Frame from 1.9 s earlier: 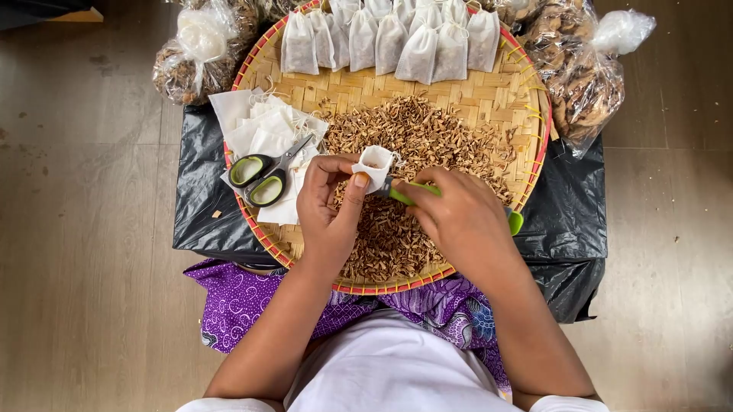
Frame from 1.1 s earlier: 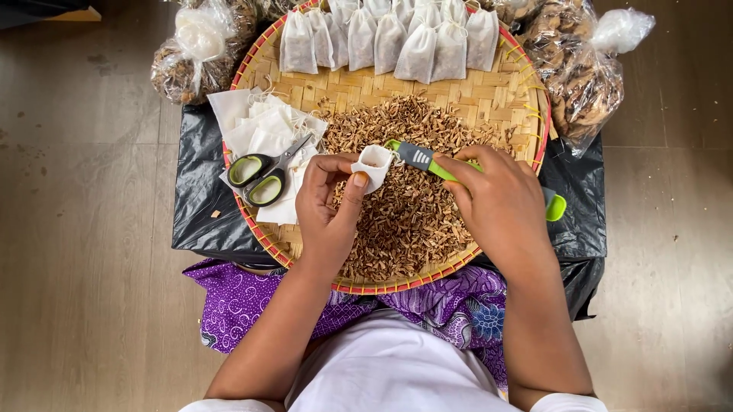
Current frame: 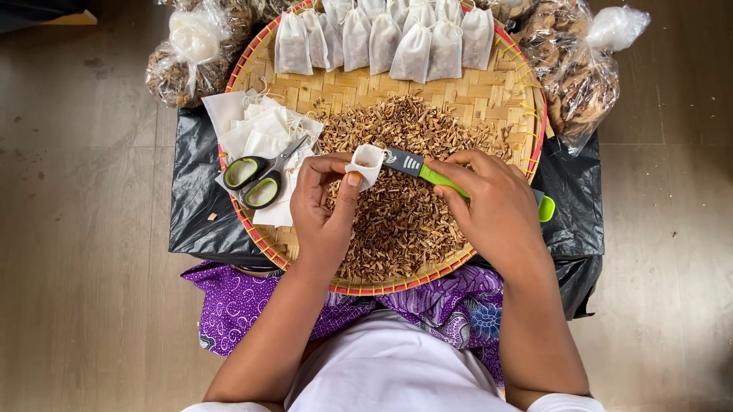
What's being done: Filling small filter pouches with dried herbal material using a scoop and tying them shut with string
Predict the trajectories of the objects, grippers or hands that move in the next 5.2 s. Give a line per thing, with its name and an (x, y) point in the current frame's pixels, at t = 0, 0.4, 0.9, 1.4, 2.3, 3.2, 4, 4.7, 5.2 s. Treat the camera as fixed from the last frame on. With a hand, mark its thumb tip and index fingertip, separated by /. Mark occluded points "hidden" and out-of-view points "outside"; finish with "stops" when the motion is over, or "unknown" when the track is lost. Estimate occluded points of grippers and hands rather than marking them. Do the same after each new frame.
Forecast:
green and gray measuring scoop: (460, 182) (489, 174) (496, 175) (503, 171) (460, 172) stops
white drawstring filter pouch: (365, 166) (377, 167) (381, 169) (381, 168) (386, 176) (381, 189) (374, 197) (374, 202) (372, 208)
left hand: (356, 174)/(352, 173) (366, 177)/(361, 171) (371, 179)/(363, 173) (371, 177)/(363, 173) (372, 180)/(368, 176) (376, 184)/(378, 181) (386, 184)/(384, 178) (384, 188)/(384, 186) (386, 194)/(383, 192)
right hand: (438, 187)/(433, 169) (469, 186)/(461, 152) (476, 188)/(464, 155) (476, 175)/(461, 161) (426, 172)/(429, 149) (397, 179)/(401, 183) (396, 186)/(396, 187) (401, 186)/(398, 190) (405, 190)/(400, 196)

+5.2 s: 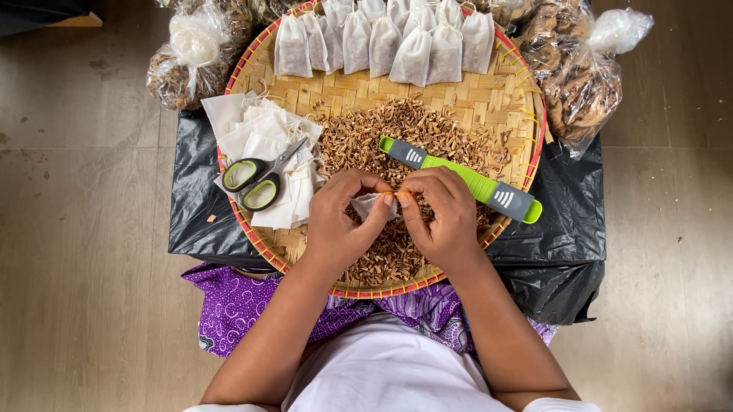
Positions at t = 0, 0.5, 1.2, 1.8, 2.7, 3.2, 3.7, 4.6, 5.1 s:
white drawstring filter pouch: (373, 207) (370, 207) (368, 211) (368, 213) (387, 222) (379, 220) (375, 217) (379, 197) (382, 190)
left hand: (387, 194)/(385, 192) (379, 195)/(380, 193) (382, 200)/(390, 193) (394, 201)/(393, 196) (406, 204)/(402, 200) (395, 194)/(394, 195) (389, 189)/(388, 190) (377, 178)/(380, 185) (374, 175)/(381, 178)
right hand: (406, 190)/(401, 195) (416, 190)/(410, 196) (434, 183)/(426, 188) (422, 185)/(414, 187) (420, 178)/(414, 181) (422, 177)/(415, 182) (409, 190)/(413, 187) (413, 196)/(406, 200) (404, 213)/(395, 210)

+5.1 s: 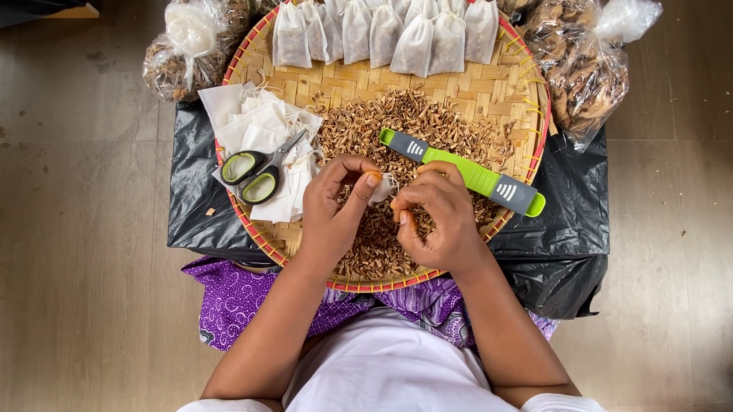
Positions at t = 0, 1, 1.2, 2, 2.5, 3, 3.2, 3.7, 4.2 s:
white drawstring filter pouch: (381, 189) (401, 210) (398, 205) (391, 198) (391, 203) (398, 205) (389, 205) stops
left hand: (373, 173)/(380, 176) (400, 196)/(404, 190) (394, 193)/(399, 189) (384, 185)/(387, 184) (385, 188)/(383, 185) (395, 193)/(394, 190) (386, 195)/(387, 191) (390, 191)/(387, 182) (397, 191)/(397, 185)
right hand: (404, 212)/(395, 209) (408, 191)/(406, 191) (425, 180)/(409, 175) (413, 183)/(412, 181) (398, 189)/(403, 179) (410, 185)/(404, 184) (406, 190)/(400, 190) (406, 190)/(403, 190) (405, 184)/(404, 191)

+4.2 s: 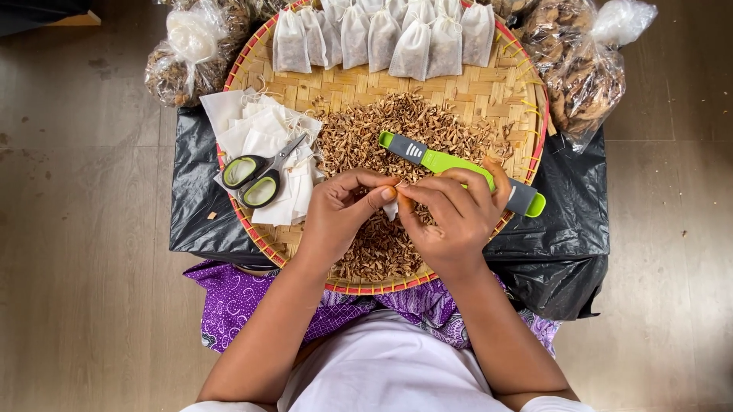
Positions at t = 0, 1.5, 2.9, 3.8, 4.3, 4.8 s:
white drawstring filter pouch: (389, 208) (397, 219) (411, 215) (391, 187) (390, 188) (389, 177)
left hand: (395, 191)/(395, 185) (394, 198)/(395, 196) (391, 197)/(395, 195) (365, 173)/(374, 180) (376, 173)/(387, 174) (392, 191)/(393, 151)
right hand: (403, 184)/(402, 191) (416, 203)/(410, 199) (420, 207)/(421, 205) (434, 185)/(429, 193) (435, 183)/(425, 185) (417, 188)/(419, 174)

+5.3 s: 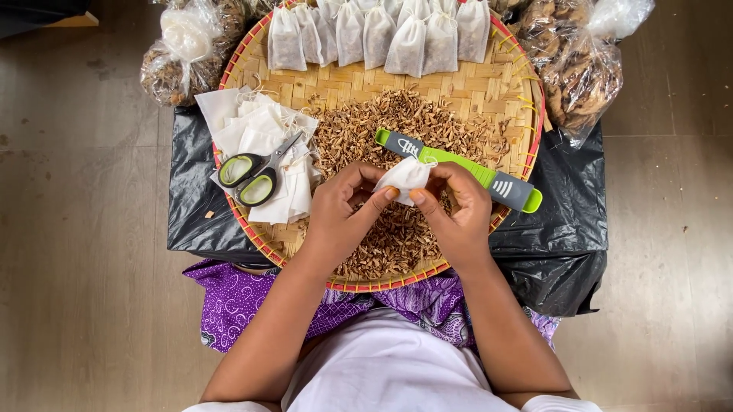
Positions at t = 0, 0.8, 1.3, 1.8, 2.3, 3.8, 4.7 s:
white drawstring filter pouch: (403, 180) (501, 71) (495, 43) stops
left hand: (390, 188)/(387, 182) (387, 188)/(389, 176) (388, 187)/(391, 176) (381, 192)/(379, 179) (373, 194)/(350, 159) (389, 183)/(382, 176) (378, 179)/(387, 185)
right hand: (416, 187)/(417, 181) (509, 87)/(518, 69) (503, 53)/(532, 13) (323, 134)/(322, 120) (269, 144)/(276, 137) (420, 173)/(417, 178) (408, 203)/(418, 203)

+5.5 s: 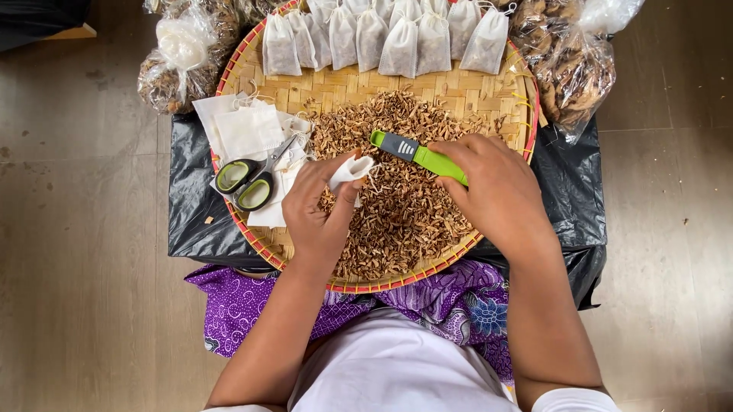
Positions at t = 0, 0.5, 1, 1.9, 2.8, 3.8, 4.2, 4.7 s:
green and gray measuring scoop: (452, 167) (449, 157) (479, 196) (549, 201) (515, 190) (528, 178) (545, 176) (549, 168)
white drawstring filter pouch: (349, 174) (338, 177) (342, 175) (344, 176) (370, 177) (386, 193) (381, 189) (380, 185)
left hand: (359, 176)/(354, 152) (348, 178)/(343, 156) (355, 180)/(349, 156) (357, 179)/(351, 155) (374, 191)/(372, 156) (397, 206)/(395, 161) (389, 201)/(383, 155) (388, 198)/(376, 152)
right hand: (442, 177)/(435, 148) (434, 165)/(422, 151) (467, 206)/(448, 184) (536, 210)/(518, 182) (505, 211)/(493, 167) (496, 194)/(468, 178) (503, 179)/(472, 173) (508, 146)/(486, 156)

